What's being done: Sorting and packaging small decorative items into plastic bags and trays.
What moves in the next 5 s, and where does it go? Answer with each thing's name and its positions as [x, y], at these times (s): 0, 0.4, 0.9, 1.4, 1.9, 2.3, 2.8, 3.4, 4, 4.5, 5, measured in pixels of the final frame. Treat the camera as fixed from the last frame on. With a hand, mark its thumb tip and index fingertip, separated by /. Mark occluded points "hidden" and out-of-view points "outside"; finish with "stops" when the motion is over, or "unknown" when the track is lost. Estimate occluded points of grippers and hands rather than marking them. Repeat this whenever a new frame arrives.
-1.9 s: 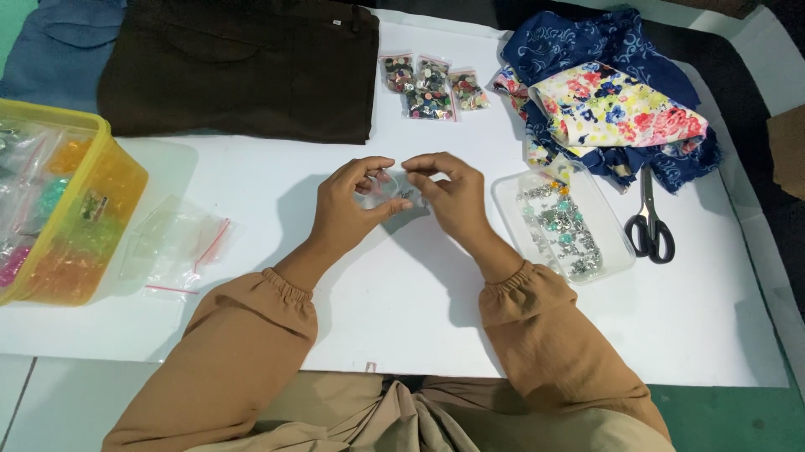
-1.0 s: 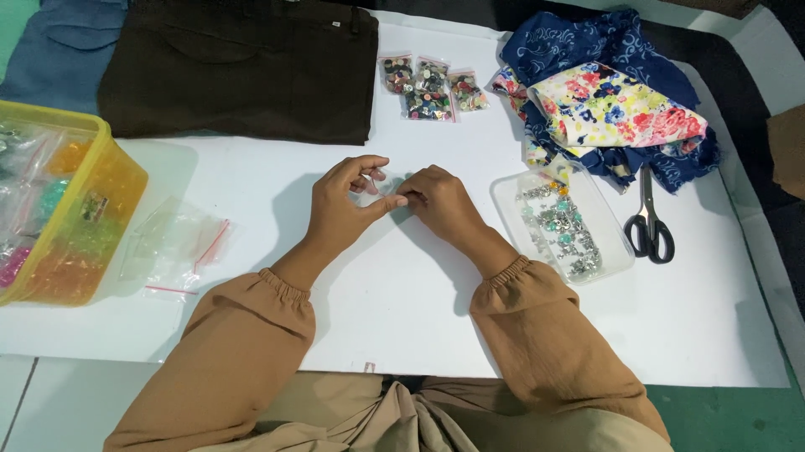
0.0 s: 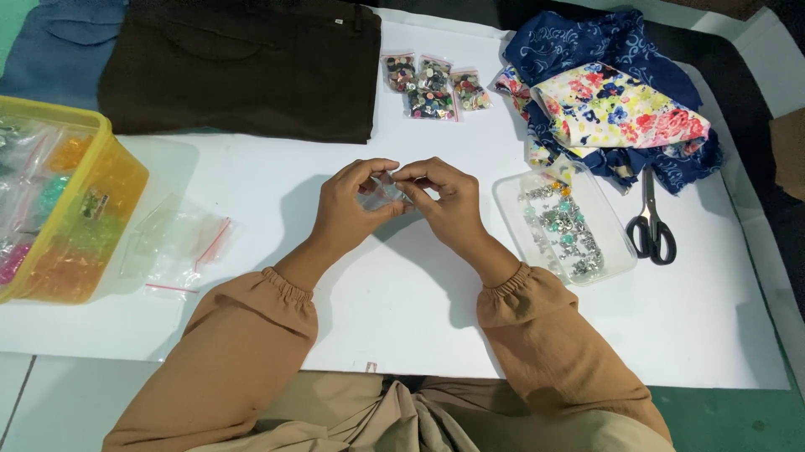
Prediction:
small silver ornament: hidden [424, 204] [416, 199] [409, 195] [401, 184] hidden hidden hidden hidden hidden hidden
right hand: [397, 184]/[395, 175] [424, 175]/[422, 165] [424, 203]/[416, 196] [420, 196]/[414, 188] [401, 187]/[403, 175] [400, 189]/[399, 175] [416, 208]/[409, 194] [414, 210]/[406, 195] [416, 182]/[416, 166] [397, 191]/[399, 173] [418, 205]/[409, 190]

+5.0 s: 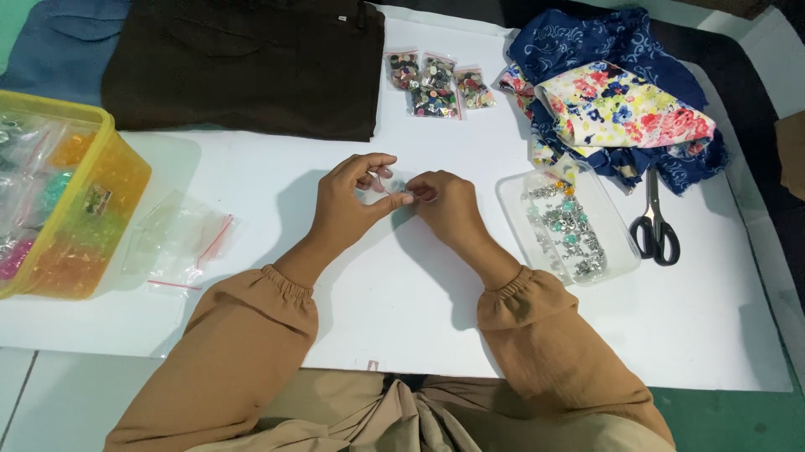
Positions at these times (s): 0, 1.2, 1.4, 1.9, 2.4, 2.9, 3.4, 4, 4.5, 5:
small clear zip bag: [379, 185] [385, 188] [386, 186] [378, 186] [378, 185] [378, 186] [380, 184] [385, 188] [390, 189] [397, 195]
left hand: [408, 198]/[392, 162] [411, 200]/[398, 165] [413, 201]/[397, 166] [410, 198]/[394, 163] [409, 198]/[393, 163] [409, 198]/[394, 164] [410, 200]/[393, 159] [410, 197]/[399, 160] [401, 182]/[407, 159] [401, 180]/[400, 169]
right hand: [420, 203]/[411, 188] [401, 184]/[402, 173] [411, 175]/[407, 162] [414, 197]/[401, 177] [410, 195]/[401, 177] [408, 200]/[398, 191] [418, 174]/[415, 160] [410, 180]/[397, 168] [407, 181]/[407, 171] [406, 182]/[413, 151]

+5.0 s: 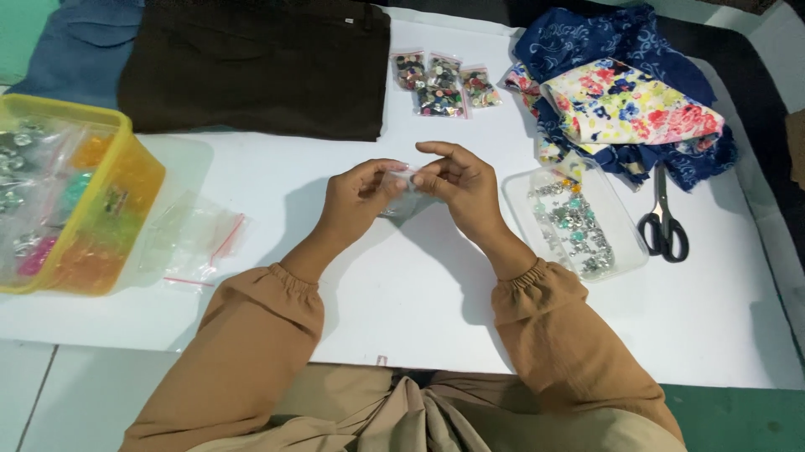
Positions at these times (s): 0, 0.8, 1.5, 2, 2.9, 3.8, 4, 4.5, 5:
small clear zip bag: [401, 192] [189, 247] outside outside hidden hidden hidden hidden hidden
left hand: [405, 178]/[405, 167] [191, 277]/[174, 270] outside outside [354, 204]/[365, 203] [525, 205]/[534, 199] [526, 195]/[533, 196] [526, 200]/[535, 192] [521, 194]/[523, 199]
right hand: [410, 179]/[417, 148] [186, 223]/[186, 210] outside [15, 180]/outside [475, 163]/[467, 153] [553, 208]/[545, 201] [558, 200]/[549, 189] [555, 202]/[546, 194] [551, 202]/[542, 194]

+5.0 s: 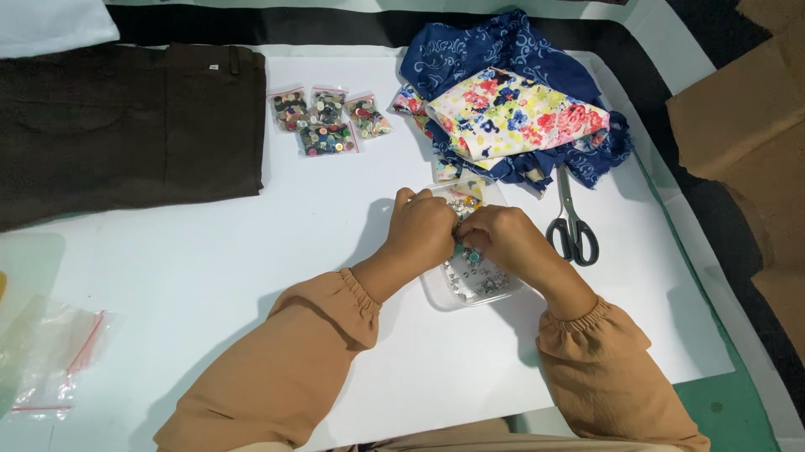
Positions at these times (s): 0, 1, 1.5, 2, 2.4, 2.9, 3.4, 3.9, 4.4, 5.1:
small silver ornament: hidden hidden [464, 211] [461, 205] [461, 212] [460, 211] [341, 223] [309, 233] stops
left hand: [440, 232]/[443, 236] [448, 227]/[448, 232] [454, 216]/[462, 206] [458, 214]/[463, 200] [456, 215]/[462, 203] [455, 216]/[461, 204] [339, 232]/[343, 217] [299, 239]/[306, 221] [296, 243]/[303, 218] [294, 233]/[298, 201]
right hand: [468, 239]/[459, 231] [465, 234]/[459, 224] [469, 218]/[468, 203] [469, 212]/[466, 200] [467, 218]/[465, 205] [463, 223]/[462, 209] [352, 232]/[342, 224] [324, 233]/[312, 229] [321, 239]/[308, 230] [325, 232]/[309, 217]

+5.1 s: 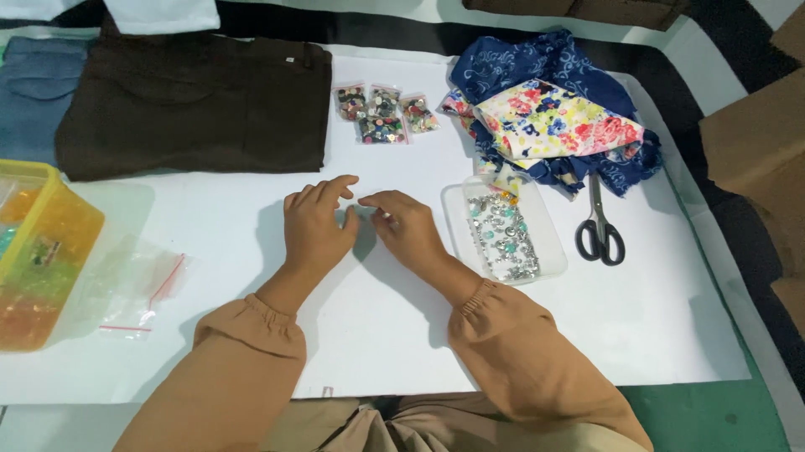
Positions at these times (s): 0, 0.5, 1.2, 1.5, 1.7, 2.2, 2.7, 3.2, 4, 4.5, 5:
small silver ornament: hidden hidden hidden hidden hidden [506, 207] [498, 199] [383, 217] [365, 216] stops
left hand: [346, 212]/[354, 183] [484, 226]/[492, 222] [485, 216]/[488, 222] [487, 217]/[490, 224] [488, 218]/[492, 220] [498, 209]/[499, 210] [497, 200]/[499, 193] [383, 222]/[380, 215] [356, 226]/[357, 219] [349, 229]/[355, 219] [349, 219]/[352, 208]
right hand: [373, 214]/[361, 198] [518, 216]/[507, 202] [511, 233]/[503, 227] [509, 232]/[503, 226] [510, 229]/[504, 224] [513, 218]/[509, 208] [501, 205]/[503, 193] [387, 224]/[386, 213] [374, 228]/[370, 220] [377, 227]/[371, 216] [379, 225]/[370, 206]

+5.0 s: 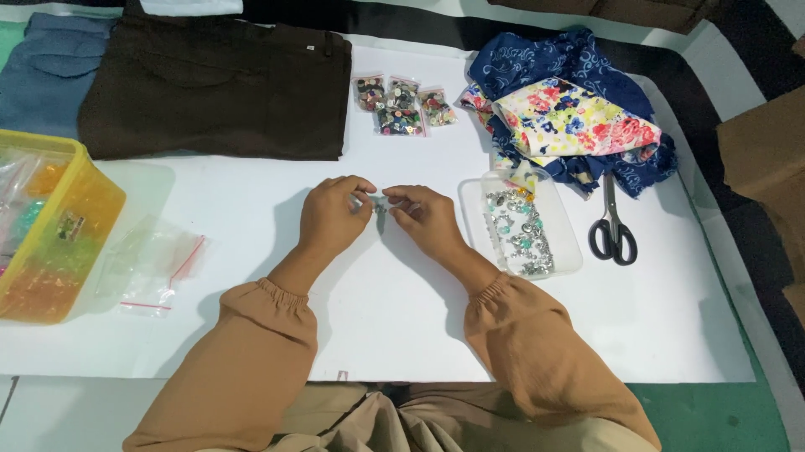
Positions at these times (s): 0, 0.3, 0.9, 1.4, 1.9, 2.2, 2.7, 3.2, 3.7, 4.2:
left hand: [366, 204]/[370, 193] [415, 217]/[427, 206] [506, 258]/[506, 255] [501, 246]/[503, 252] [510, 258]/[510, 253] [508, 253]/[507, 254] [512, 253]/[508, 252] [528, 237]/[523, 237] [530, 231]/[534, 216] [527, 235]/[532, 217]
right hand: [395, 211]/[387, 191] [491, 192]/[488, 175] [534, 268]/[530, 249] [526, 260]/[522, 248] [528, 268]/[521, 249] [528, 262]/[524, 251] [531, 261]/[525, 253] [538, 243]/[539, 237] [541, 232]/[540, 226] [532, 233]/[533, 226]

